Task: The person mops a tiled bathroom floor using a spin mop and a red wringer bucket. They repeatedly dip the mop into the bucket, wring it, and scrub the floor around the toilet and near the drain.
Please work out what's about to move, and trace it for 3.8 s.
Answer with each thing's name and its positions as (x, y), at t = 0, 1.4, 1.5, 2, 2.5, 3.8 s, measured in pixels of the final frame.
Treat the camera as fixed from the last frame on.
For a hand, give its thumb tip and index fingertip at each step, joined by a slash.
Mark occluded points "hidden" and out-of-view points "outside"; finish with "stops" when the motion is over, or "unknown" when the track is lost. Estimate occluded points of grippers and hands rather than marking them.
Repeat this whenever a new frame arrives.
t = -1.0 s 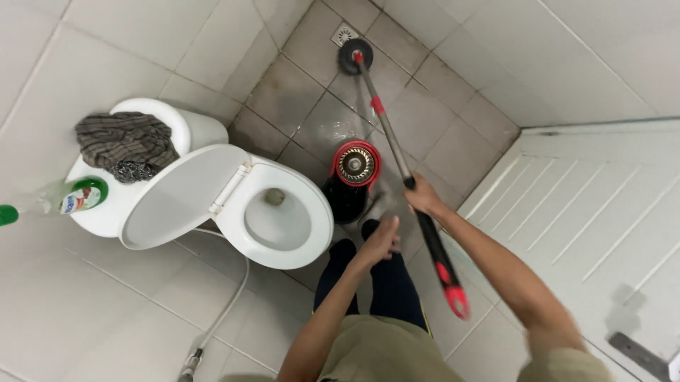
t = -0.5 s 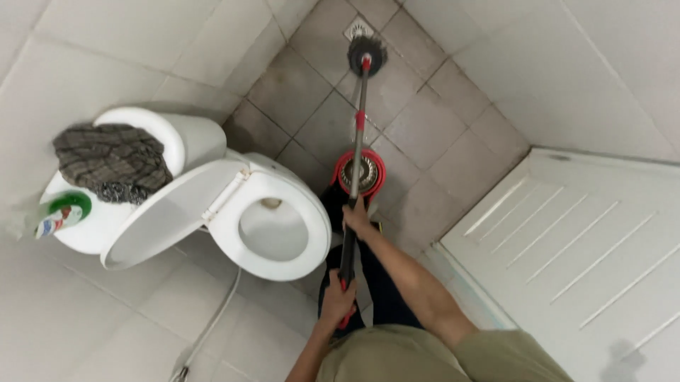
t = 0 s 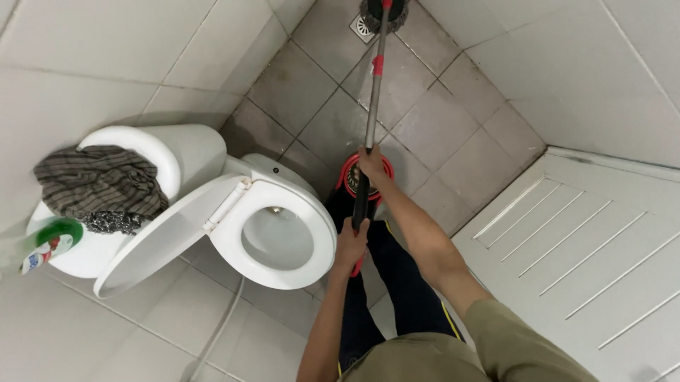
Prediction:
spin mop with red and black handle: (371, 125) (316, 229) (314, 232) (329, 198) (316, 247) (348, 231)
left hand: (367, 219)/(361, 225) (307, 346)/(307, 344) (309, 352)/(309, 349) (323, 323)/(313, 296) outside/(318, 352) (336, 347)/(321, 311)
right hand: (361, 147)/(371, 144) (311, 249)/(315, 244) (310, 254)/(312, 247) (332, 209)/(343, 197) (322, 252)/(331, 239) (337, 254)/(351, 245)

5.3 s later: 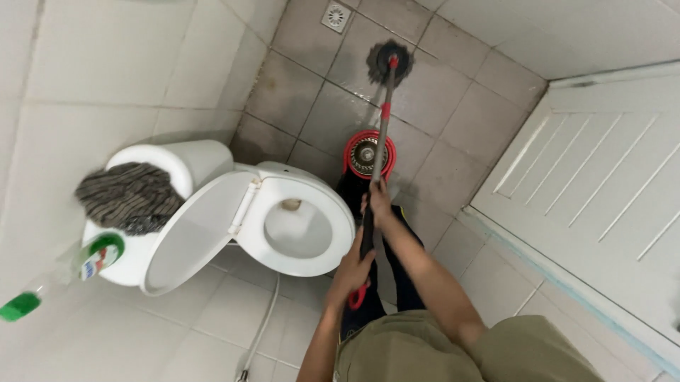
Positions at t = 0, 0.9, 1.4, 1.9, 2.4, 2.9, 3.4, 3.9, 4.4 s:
spin mop with red and black handle: (379, 157) (363, 195) (399, 116) (352, 198) (397, 122) (402, 122) (382, 177) (390, 110) (367, 184)
left hand: (375, 249)/(363, 225) (370, 299)/(353, 272) (410, 206)/(394, 187) (370, 299)/(350, 276) (408, 222)/(391, 192) (420, 221)/(401, 199) (417, 278)/(392, 251) (421, 203)/(399, 181) (395, 284)/(369, 259)
right hand: (372, 182)/(380, 178) (358, 221)/(366, 213) (393, 140)/(392, 142) (345, 230)/(356, 216) (385, 160)/(389, 152) (391, 156)/(389, 163) (379, 205)/(385, 203) (392, 137)/(401, 120) (364, 215)/(381, 191)

